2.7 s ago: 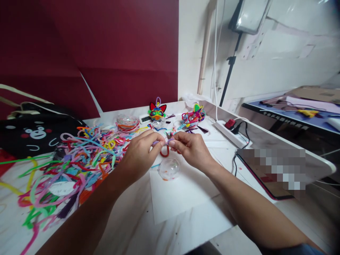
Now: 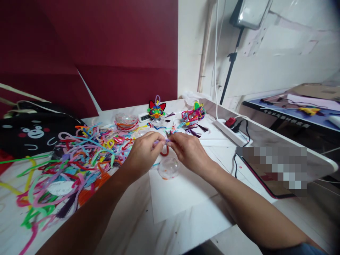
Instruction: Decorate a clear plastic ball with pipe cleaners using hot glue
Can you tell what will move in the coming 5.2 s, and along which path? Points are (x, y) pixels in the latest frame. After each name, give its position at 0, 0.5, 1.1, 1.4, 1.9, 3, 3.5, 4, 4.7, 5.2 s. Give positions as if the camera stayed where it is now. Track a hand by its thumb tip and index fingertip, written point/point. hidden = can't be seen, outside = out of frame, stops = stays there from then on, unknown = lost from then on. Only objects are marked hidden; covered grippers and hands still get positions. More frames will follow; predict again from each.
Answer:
left hand: (164, 141)/(164, 145) (165, 140)/(166, 142) (163, 142)/(164, 147) (167, 144)/(167, 149) (165, 138)/(166, 141) (165, 146)/(165, 153) (166, 140)/(166, 144) (162, 141)/(163, 144) (165, 144)/(167, 150) (167, 140)/(167, 141)
right hand: (168, 143)/(169, 146) (167, 138)/(171, 145) (171, 145)/(176, 151) (173, 148)/(175, 153) (164, 138)/(168, 142) (174, 146)/(172, 149) (164, 139)/(169, 143) (167, 140)/(171, 147) (173, 146)/(172, 149) (166, 137)/(170, 143)

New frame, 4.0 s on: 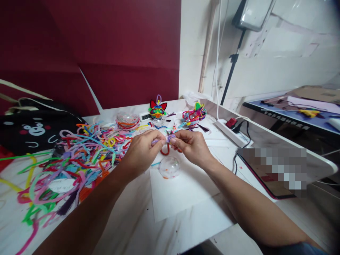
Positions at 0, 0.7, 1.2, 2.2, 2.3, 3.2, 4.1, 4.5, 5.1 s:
purple pipe cleaner: (171, 138) (170, 145) (170, 135) (169, 145) (169, 144) (170, 136) (169, 142) (169, 139) (169, 134)
left hand: (164, 140)/(164, 143) (166, 143)/(168, 149) (169, 139)/(169, 140) (166, 146)/(167, 151) (167, 146)/(167, 153) (168, 139)/(167, 142) (163, 143)/(164, 147) (167, 144)/(166, 153) (168, 137)/(167, 142)
right hand: (169, 139)/(172, 146) (174, 146)/(173, 148) (168, 136)/(171, 142) (175, 147)/(174, 150) (176, 147)/(175, 150) (167, 137)/(172, 141) (171, 144)/(171, 147) (173, 145)/(173, 148) (167, 136)/(171, 141)

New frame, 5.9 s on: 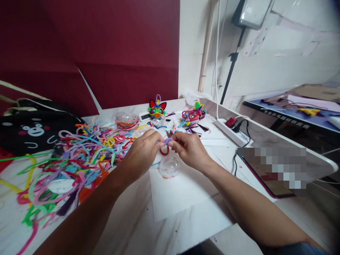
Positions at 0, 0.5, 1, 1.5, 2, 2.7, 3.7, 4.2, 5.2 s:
left hand: (162, 142)/(161, 148) (166, 147)/(166, 153) (168, 142)/(167, 146) (163, 142)/(160, 149) (165, 145)/(165, 151) (164, 139)/(165, 142) (165, 140)/(166, 143) (164, 142)/(165, 146) (164, 143)/(160, 145)
right hand: (169, 143)/(173, 148) (174, 148)/(172, 149) (166, 137)/(171, 142) (169, 140)/(172, 146) (173, 146)/(172, 149) (165, 139)/(173, 147) (168, 143)/(173, 148) (169, 137)/(174, 144) (167, 145)/(171, 150)

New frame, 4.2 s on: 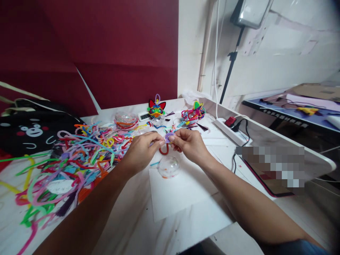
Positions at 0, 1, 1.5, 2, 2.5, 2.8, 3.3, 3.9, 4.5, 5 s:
purple pipe cleaner: (168, 137) (165, 144) (163, 148) (168, 149) (170, 151) (169, 151) (169, 150) (171, 156) (169, 151) (170, 153)
left hand: (163, 142)/(164, 145) (164, 143)/(160, 144) (161, 148)/(158, 150) (165, 150)/(164, 156) (165, 152)/(166, 157) (166, 152)/(166, 159) (165, 151)/(166, 160) (167, 155)/(169, 160) (167, 153)/(166, 160) (166, 154)/(165, 167)
right hand: (168, 136)/(174, 144) (166, 145)/(170, 149) (163, 148)/(168, 152) (169, 149)/(173, 153) (172, 151)/(174, 154) (168, 152)/(173, 155) (168, 152)/(173, 157) (174, 155)/(174, 158) (167, 153)/(171, 157) (173, 154)/(175, 158)

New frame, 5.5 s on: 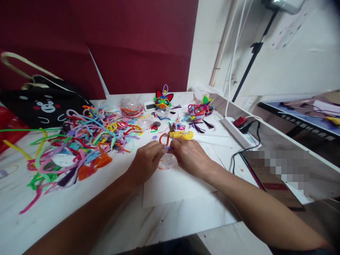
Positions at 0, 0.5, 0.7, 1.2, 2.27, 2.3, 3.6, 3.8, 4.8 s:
left hand: (165, 150)/(161, 159) (165, 144)/(163, 151) (163, 142)/(164, 151) (162, 148)/(160, 158) (160, 144)/(158, 157) (159, 144)/(158, 157) (164, 145)/(162, 154) (165, 143)/(162, 146) (165, 146)/(163, 149)
right hand: (174, 150)/(172, 150) (165, 146)/(168, 151) (167, 144)/(172, 150) (169, 149)/(172, 153) (163, 146)/(167, 150) (163, 146)/(166, 149) (166, 147)/(174, 153) stops

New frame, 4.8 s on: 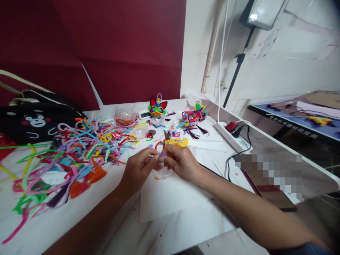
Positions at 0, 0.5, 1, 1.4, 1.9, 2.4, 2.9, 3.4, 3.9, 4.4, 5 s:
left hand: (160, 156)/(159, 159) (157, 156)/(158, 156) (156, 156)/(156, 154) (157, 157)/(158, 156) (158, 156)/(158, 153) (158, 155)/(158, 155) (157, 153)/(154, 152) (159, 153)/(157, 153) (158, 153)/(156, 157) (159, 154)/(158, 154) (161, 159)/(158, 147)
right hand: (161, 158)/(163, 161) (159, 157)/(164, 163) (159, 157)/(160, 161) (160, 157)/(161, 162) (162, 156)/(161, 158) (158, 157)/(163, 160) (158, 151)/(162, 156) (157, 153)/(164, 154) stops

